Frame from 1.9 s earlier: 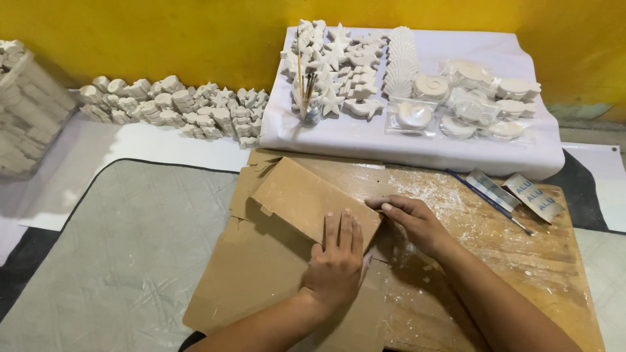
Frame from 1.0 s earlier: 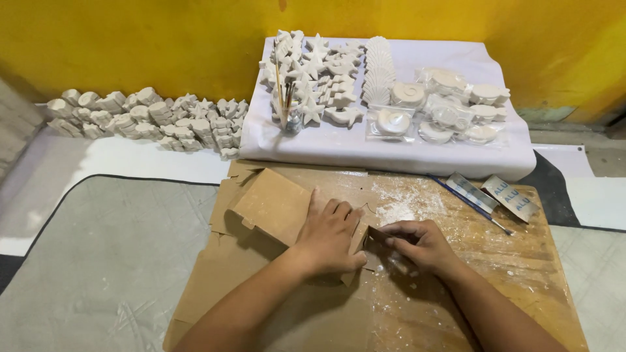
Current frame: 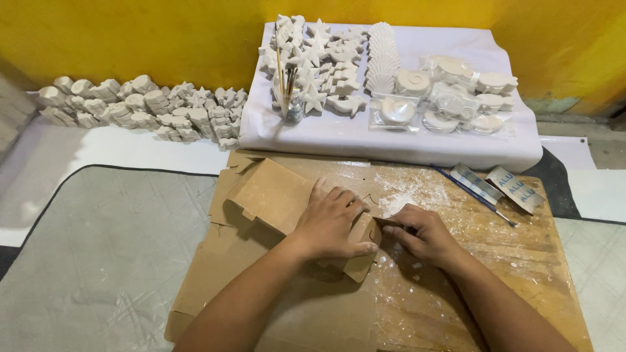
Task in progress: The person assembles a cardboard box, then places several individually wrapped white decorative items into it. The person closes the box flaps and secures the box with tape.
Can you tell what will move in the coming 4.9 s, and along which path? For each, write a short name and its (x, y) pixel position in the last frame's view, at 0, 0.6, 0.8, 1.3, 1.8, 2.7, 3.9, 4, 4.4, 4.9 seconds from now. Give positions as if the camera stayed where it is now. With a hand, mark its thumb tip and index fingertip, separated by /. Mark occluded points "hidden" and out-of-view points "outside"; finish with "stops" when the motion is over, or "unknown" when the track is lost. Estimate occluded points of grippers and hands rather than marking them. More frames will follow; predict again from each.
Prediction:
partly folded brown cardboard box: (301, 212) (306, 202) (307, 198) (316, 196) (312, 195) (311, 193) (311, 194) (311, 194) (309, 197) (309, 201)
left hand: (371, 246)/(366, 212) (383, 237)/(381, 191) (383, 237)/(391, 185) (384, 229)/(400, 185) (388, 212)/(397, 189) (406, 207)/(390, 204) (393, 228)/(407, 196) (395, 235)/(404, 203) (382, 259)/(395, 219) (378, 235)/(395, 230)
right hand: (388, 229)/(383, 225) (404, 215)/(403, 209) (405, 219)/(406, 215) (388, 240)/(378, 233) (390, 237)/(379, 231) (387, 239)/(383, 240) (391, 242)/(383, 239) (392, 244)/(384, 237) (391, 240)/(378, 241) (390, 240)/(383, 237)

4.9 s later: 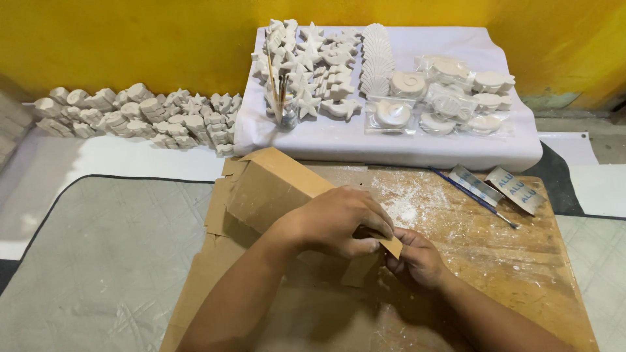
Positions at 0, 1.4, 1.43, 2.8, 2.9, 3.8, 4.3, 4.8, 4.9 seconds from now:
left hand: (373, 245)/(391, 240) (373, 235)/(381, 242) (374, 235)/(381, 242) (368, 232)/(381, 242) (369, 231)/(381, 241) (376, 241)/(383, 247) (381, 242)/(380, 236) (385, 231)/(380, 232) (385, 226)/(379, 231)
right hand: (388, 247)/(380, 244) (381, 248)/(376, 247) (381, 249)/(377, 247) (373, 245)/(383, 252) (375, 246)/(380, 249) (392, 232)/(389, 240) (398, 224)/(399, 232) stops

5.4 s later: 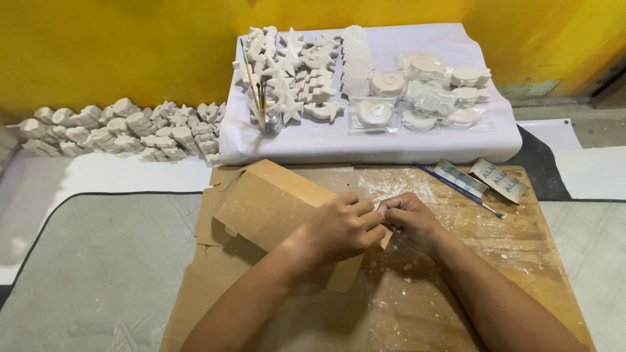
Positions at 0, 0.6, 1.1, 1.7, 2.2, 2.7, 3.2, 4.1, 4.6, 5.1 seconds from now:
partly folded brown cardboard box: (292, 219) (293, 219) (293, 221) (293, 221) (291, 223) (287, 226) (286, 228) stops
left hand: (377, 222)/(371, 232) (379, 228)/(370, 231) (379, 236)/(363, 236) (371, 243)/(362, 226) (366, 245)/(354, 213) (357, 255)/(352, 225) (359, 260)/(345, 233) (353, 258)/(348, 237) (353, 250)/(350, 233) (353, 244)/(352, 234)
right hand: (378, 214)/(381, 224) (376, 222)/(380, 228) (375, 229)/(377, 236) (374, 228)/(380, 232) (369, 227)/(373, 232) (365, 236)/(364, 243) (368, 244)/(360, 241) (381, 260)/(367, 250) (379, 256)/(365, 246) (376, 263)/(361, 255)

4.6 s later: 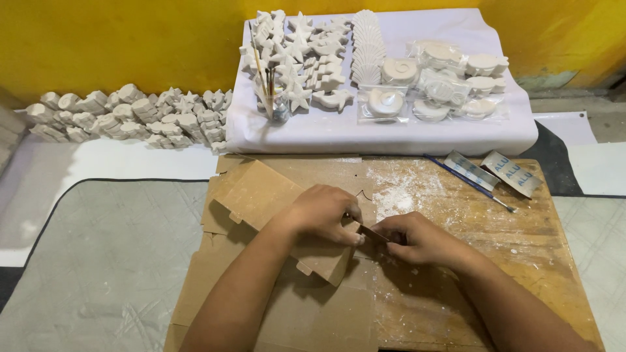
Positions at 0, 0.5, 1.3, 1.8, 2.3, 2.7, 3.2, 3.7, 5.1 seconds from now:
partly folded brown cardboard box: (290, 218) (289, 218) (289, 217) (289, 215) (292, 210) stops
left hand: (359, 241)/(357, 224) (360, 235)/(358, 225) (359, 233)/(356, 225) (357, 229)/(361, 219) (364, 239)/(374, 205) (360, 240)/(376, 208) (362, 236)/(376, 202) (365, 235)/(374, 210) (360, 235)/(369, 210)
right hand: (386, 248)/(371, 237) (382, 254)/(367, 246) (373, 243)/(361, 237) (365, 246)/(359, 237) (370, 237)/(372, 223) (379, 247)/(371, 221) (377, 253)/(373, 246) (378, 262)/(371, 251) (378, 262)/(370, 250)

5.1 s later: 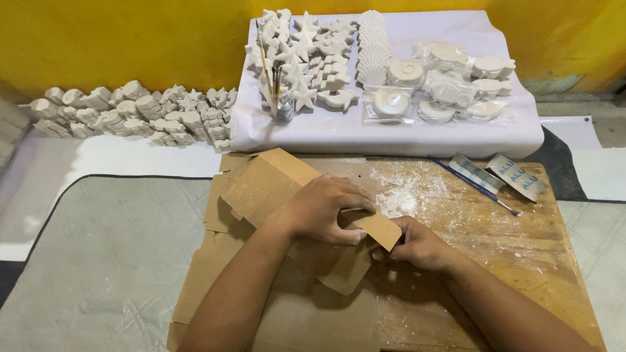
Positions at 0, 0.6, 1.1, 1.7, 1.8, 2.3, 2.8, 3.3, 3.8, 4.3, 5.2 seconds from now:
partly folded brown cardboard box: (298, 210) (299, 210) (297, 212) (294, 213) (293, 214) (291, 216) (290, 215) (291, 216) (302, 217) (312, 211) (315, 214)
left hand: (365, 237)/(374, 211) (370, 240)/(373, 216) (363, 249)/(359, 227) (362, 243)/(362, 226) (364, 243)/(362, 229) (366, 249)/(360, 233) (366, 228)/(366, 220) (322, 206)/(314, 172) (309, 229)/(254, 204) (299, 238)/(264, 215) (323, 310)/(306, 288)
right hand: (382, 264)/(374, 252) (375, 259)/(368, 242) (388, 260)/(368, 227) (375, 248)/(376, 223) (372, 252)/(375, 236) (375, 260)/(366, 244) (361, 250)/(373, 225) (354, 251)/(353, 220) (354, 263)/(352, 228) (354, 272)/(353, 224) (357, 270)/(359, 230)

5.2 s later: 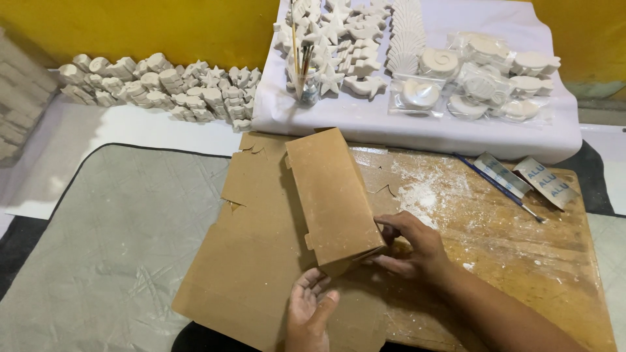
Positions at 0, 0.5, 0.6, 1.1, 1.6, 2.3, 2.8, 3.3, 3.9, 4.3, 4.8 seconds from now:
partly folded brown cardboard box: (334, 198) (337, 196) (337, 193) (339, 194) (340, 191) stops
left hand: (333, 293)/(317, 271) (352, 279)/(353, 258) (355, 272)/(362, 254) (353, 256)/(369, 253) (365, 263)/(374, 249) (369, 263)/(370, 238) (367, 265)/(367, 244) (372, 267)/(369, 245) (371, 265)/(366, 244) (368, 261)/(365, 241) (370, 263)/(374, 254)
right hand: (371, 258)/(378, 219) (388, 248)/(389, 232) (390, 247)/(392, 229) (388, 253)/(395, 232) (395, 251)/(396, 230) (400, 253)/(400, 254) (413, 246)/(414, 254) (407, 252)/(409, 259) (408, 249)/(411, 253) (411, 247)/(418, 252) (395, 253)/(407, 258)

